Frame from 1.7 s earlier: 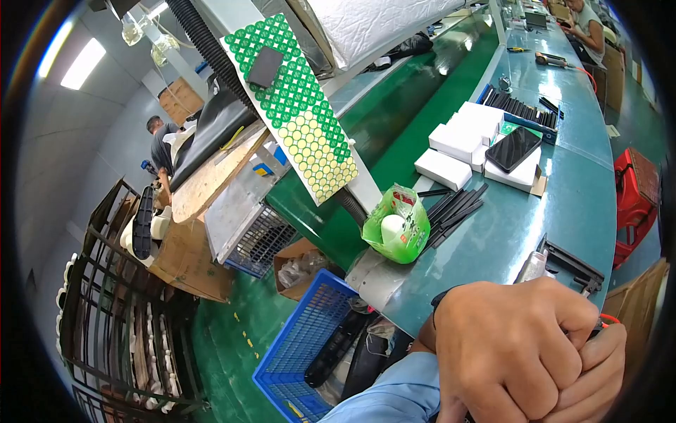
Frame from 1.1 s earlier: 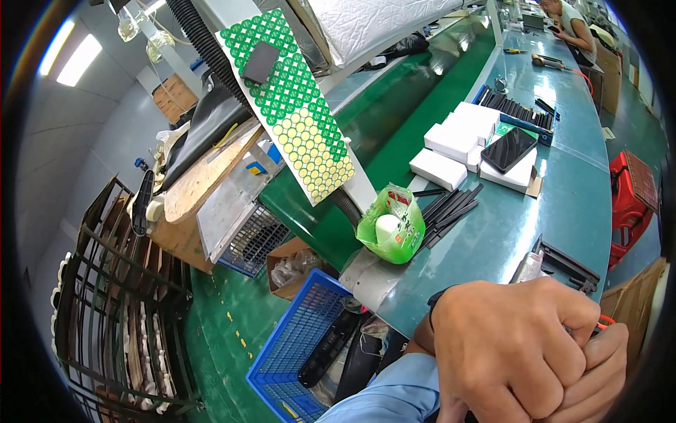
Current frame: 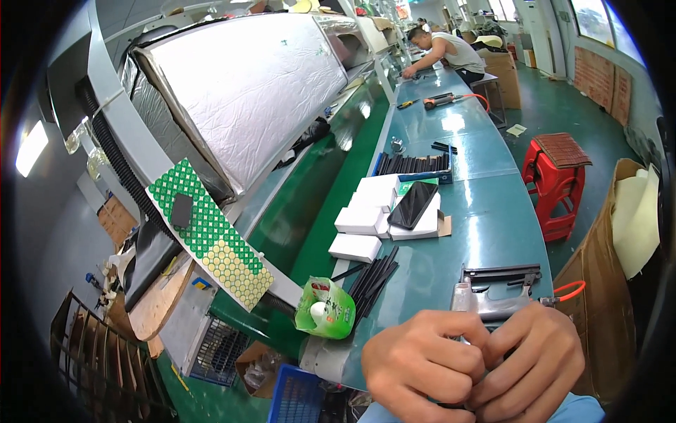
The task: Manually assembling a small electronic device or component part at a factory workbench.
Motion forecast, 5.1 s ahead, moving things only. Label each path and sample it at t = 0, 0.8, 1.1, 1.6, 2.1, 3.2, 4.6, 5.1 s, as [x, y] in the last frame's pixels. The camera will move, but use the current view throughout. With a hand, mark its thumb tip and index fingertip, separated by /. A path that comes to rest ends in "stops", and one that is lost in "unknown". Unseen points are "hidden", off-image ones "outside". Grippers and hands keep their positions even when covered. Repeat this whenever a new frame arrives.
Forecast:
small dark component: [463, 343] [456, 347] [461, 351] [461, 347] [459, 340] [473, 330] [460, 333] [470, 332]
left hand: outside/[459, 411] [469, 409]/[459, 408] [475, 415]/[464, 414] [476, 409]/[465, 409] [474, 404]/[464, 405] [486, 405]/[477, 402] [475, 405]/[474, 404] unknown
right hand: outside/[496, 416] [482, 420]/[508, 407] outside/[510, 412] outside/[505, 412] [483, 419]/[503, 409] [476, 413]/[502, 408] [467, 418]/[496, 410] [477, 419]/[503, 409]

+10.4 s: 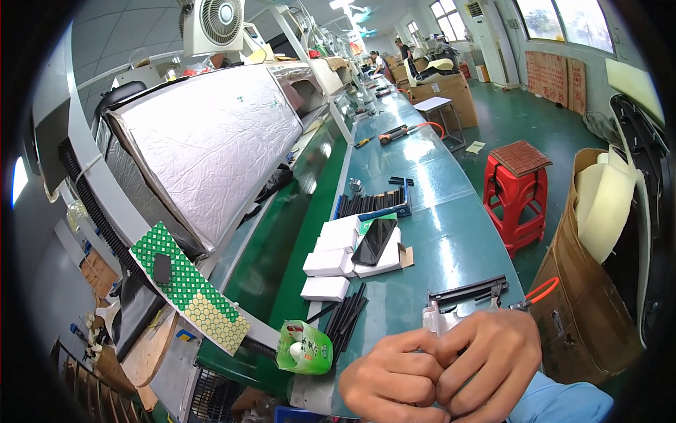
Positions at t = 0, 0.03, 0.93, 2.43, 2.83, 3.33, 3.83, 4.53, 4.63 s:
right hand: outside/[462, 422] outside/[461, 421] [442, 420]/[457, 415] [436, 422]/[457, 415] [432, 419]/[458, 416] [426, 409]/[457, 413] unknown

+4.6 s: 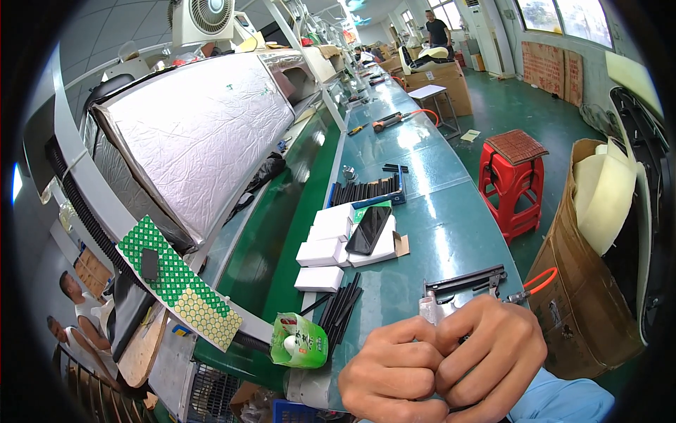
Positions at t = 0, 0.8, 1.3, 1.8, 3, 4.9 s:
left hand: [452, 418]/[443, 401] [455, 403]/[446, 400] [450, 403]/[444, 399] [455, 398]/[446, 400] [455, 396]/[443, 399] [453, 401]/[446, 400]
right hand: outside/[457, 413] [444, 422]/[470, 407] outside/[467, 409] stops

